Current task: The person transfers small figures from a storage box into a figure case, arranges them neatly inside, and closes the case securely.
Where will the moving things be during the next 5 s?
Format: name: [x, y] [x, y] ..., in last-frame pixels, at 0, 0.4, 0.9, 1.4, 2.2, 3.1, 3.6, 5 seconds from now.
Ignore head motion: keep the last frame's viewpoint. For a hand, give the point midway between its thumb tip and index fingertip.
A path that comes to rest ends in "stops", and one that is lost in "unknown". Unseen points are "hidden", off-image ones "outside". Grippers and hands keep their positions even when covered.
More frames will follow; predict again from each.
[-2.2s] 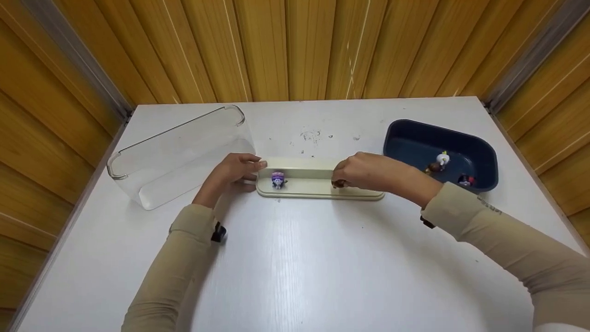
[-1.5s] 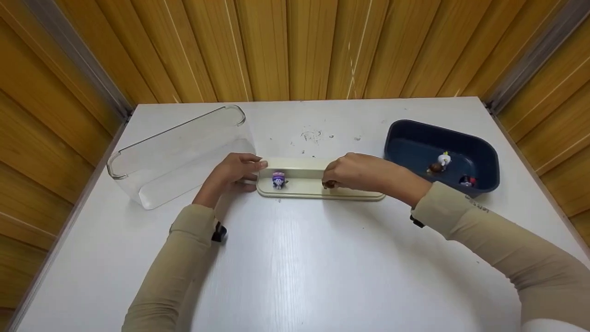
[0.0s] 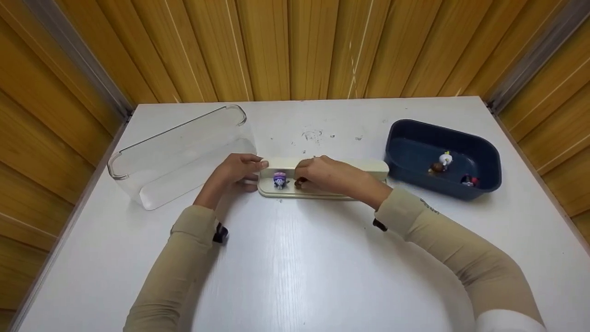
right hand: [303, 187] [296, 183] [297, 182] [296, 182] [302, 178] [414, 159] [446, 158] [432, 175]

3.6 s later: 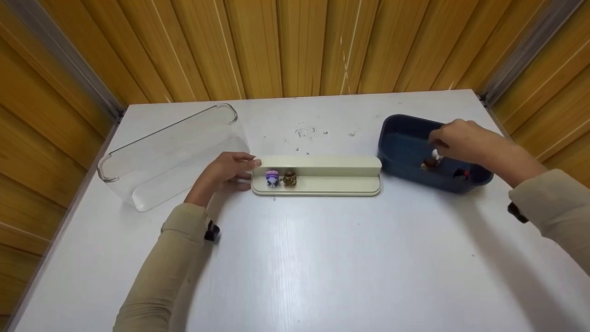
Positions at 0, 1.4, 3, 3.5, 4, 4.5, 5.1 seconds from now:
brown-haired figurine in yellow: [429, 164] [425, 162] hidden [422, 154] [417, 147] [409, 155] [406, 159]
right hand: [438, 152] [425, 170] [426, 167] [426, 163] [421, 155] [414, 160] [409, 165]

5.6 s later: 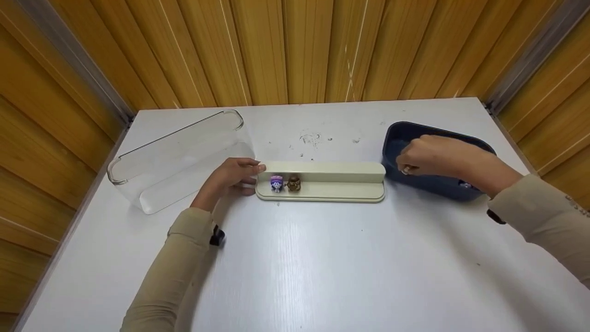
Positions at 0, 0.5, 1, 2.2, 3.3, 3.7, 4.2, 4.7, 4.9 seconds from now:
brown-haired figurine in yellow: [407, 170] [404, 172] [402, 172] [398, 177] [390, 180] [383, 184] [376, 186] [368, 187] [361, 188]
right hand: [411, 176] [408, 179] [405, 179] [405, 182] [398, 184] [394, 186] [386, 186] [377, 188] [372, 188]

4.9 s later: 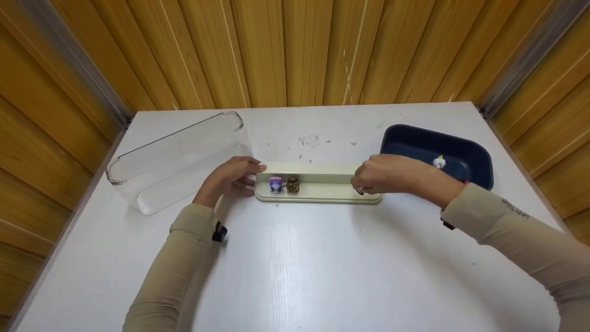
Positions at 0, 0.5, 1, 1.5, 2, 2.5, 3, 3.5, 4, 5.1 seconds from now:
brown-haired figurine in yellow: [360, 189] [343, 193] [333, 191] [327, 191] [320, 187] [309, 186] stops
right hand: [370, 189] [349, 194] [335, 193] [329, 190] [322, 185] [312, 183] [310, 185] stops

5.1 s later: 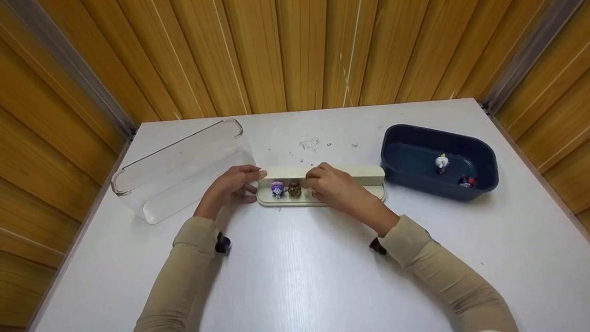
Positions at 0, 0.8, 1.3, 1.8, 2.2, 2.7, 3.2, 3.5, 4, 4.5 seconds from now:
right hand: [312, 191] [377, 176] [422, 176] [441, 177] [454, 175] [463, 182] unknown

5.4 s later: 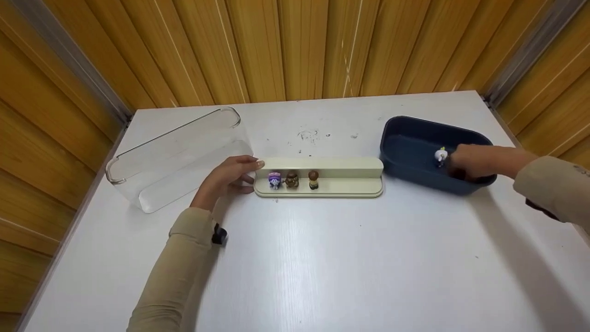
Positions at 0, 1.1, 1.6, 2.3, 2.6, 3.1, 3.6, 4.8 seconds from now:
dark figurine with red accents: [457, 172] hidden [460, 174] [457, 156] [457, 152] [454, 150] [448, 139] [431, 134]

